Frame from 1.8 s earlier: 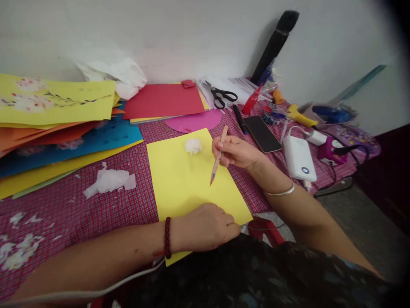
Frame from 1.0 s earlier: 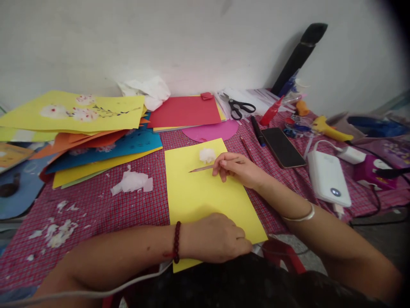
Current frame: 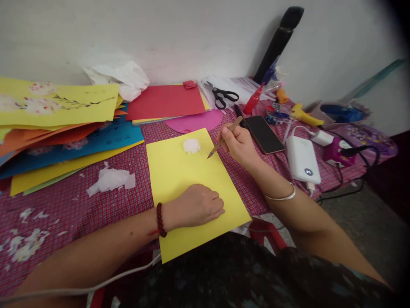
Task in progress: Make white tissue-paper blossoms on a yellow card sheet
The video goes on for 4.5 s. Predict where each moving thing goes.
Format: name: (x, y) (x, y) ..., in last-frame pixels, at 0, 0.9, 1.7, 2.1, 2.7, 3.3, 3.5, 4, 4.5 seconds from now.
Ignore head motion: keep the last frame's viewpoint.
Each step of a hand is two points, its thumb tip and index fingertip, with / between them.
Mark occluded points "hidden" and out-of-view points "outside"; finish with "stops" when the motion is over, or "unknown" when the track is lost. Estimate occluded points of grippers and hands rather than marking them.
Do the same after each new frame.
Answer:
wooden pencil: (225, 137) (215, 149) (213, 152) (226, 137) (216, 133) (216, 137) (214, 137) (218, 140) (221, 140)
left hand: (224, 211)/(213, 209) (224, 211)/(212, 209) (225, 210)/(213, 208) (224, 211)/(213, 209) (225, 211)/(217, 209) (97, 187)/(99, 176) (93, 194)/(94, 182) (89, 195)/(92, 187) (89, 192)/(87, 178)
right hand: (220, 127)/(219, 141) (210, 139)/(212, 153) (206, 142)/(209, 156) (219, 130)/(217, 143) (217, 130)/(214, 131) (216, 131)/(216, 135) (216, 132)/(218, 136) (222, 135)/(224, 138) (225, 133)/(227, 136)

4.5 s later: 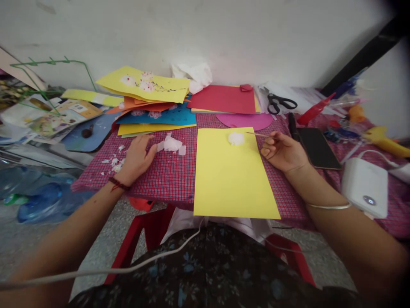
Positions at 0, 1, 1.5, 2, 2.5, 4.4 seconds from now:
wooden pencil: (267, 136) (274, 129) (272, 128) (273, 130) (273, 129) (274, 149)
ragged thin tissue scrap: (171, 145) (167, 142) stops
long white tissue sheet: (194, 75) (194, 75) (194, 75) (194, 75) (194, 75) (214, 29)
left hand: (157, 145)/(156, 137) (174, 134)/(173, 133) unknown
right hand: (273, 131)/(275, 134) (278, 125)/(280, 126) (278, 126)/(279, 127) (278, 126)/(279, 127) (283, 121)/(276, 127) (269, 128)/(286, 82)

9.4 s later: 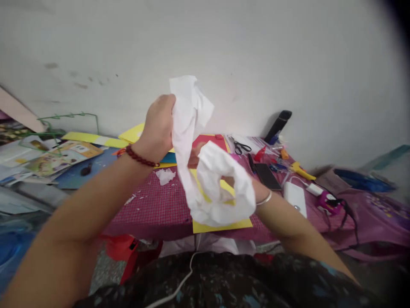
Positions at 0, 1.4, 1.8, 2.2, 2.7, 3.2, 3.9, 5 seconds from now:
long white tissue sheet: (211, 192) (224, 132) (198, 88) (191, 137) (184, 133) stops
small white tissue piece: (189, 103) (103, 186) (153, 211) (160, 209) (170, 206) (204, 230) (212, 232) (202, 210)
left hand: (174, 102)/(171, 110) (110, 170)/(115, 180) (153, 197)/(153, 203) unknown

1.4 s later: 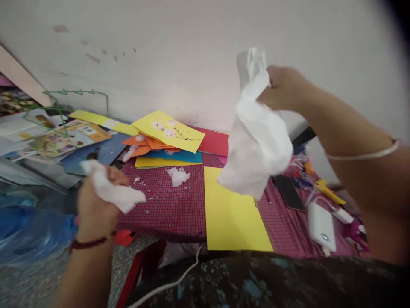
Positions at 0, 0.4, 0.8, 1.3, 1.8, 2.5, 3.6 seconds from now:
long white tissue sheet: (255, 137) (228, 78) (206, 133) (199, 127) stops
small white tissue piece: (112, 190) (167, 224) (176, 223) (187, 221) (227, 259) (236, 263) (226, 232)
left hand: (122, 172)/(126, 183) (168, 207)/(167, 213) unknown
right hand: (252, 99)/(257, 105) (241, 66)/(239, 63) (195, 126)/(197, 123) (208, 137)/(201, 137) (230, 235)/(231, 232) (263, 242)/(256, 239) (257, 234)/(251, 215)

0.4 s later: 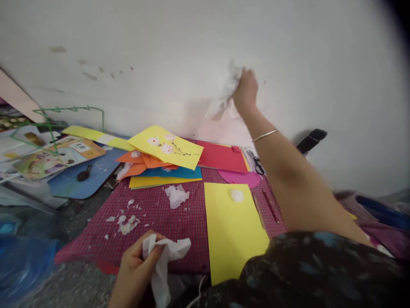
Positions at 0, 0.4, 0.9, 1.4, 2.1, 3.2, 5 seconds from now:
long white tissue sheet: (225, 92) (204, 144) (198, 139) stops
small white tissue piece: (163, 261) (174, 259) (188, 257) outside outside (234, 270) hidden
right hand: (239, 82)/(236, 79) (194, 139)/(195, 135) (208, 154)/(201, 153) (239, 275)/(239, 268) (279, 285)/(269, 276) (270, 270)/(260, 243) unknown

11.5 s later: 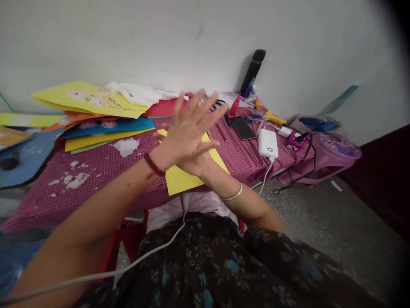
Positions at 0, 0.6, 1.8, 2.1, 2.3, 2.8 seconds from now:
small white tissue piece: hidden (174, 134) (169, 136) (165, 135) (174, 138) (167, 132)
right hand: (172, 130)/(162, 139) (173, 136)/(174, 133) (176, 140)/(171, 131) (173, 138)/(171, 136) (171, 135)/(174, 137) (171, 136)/(173, 134)

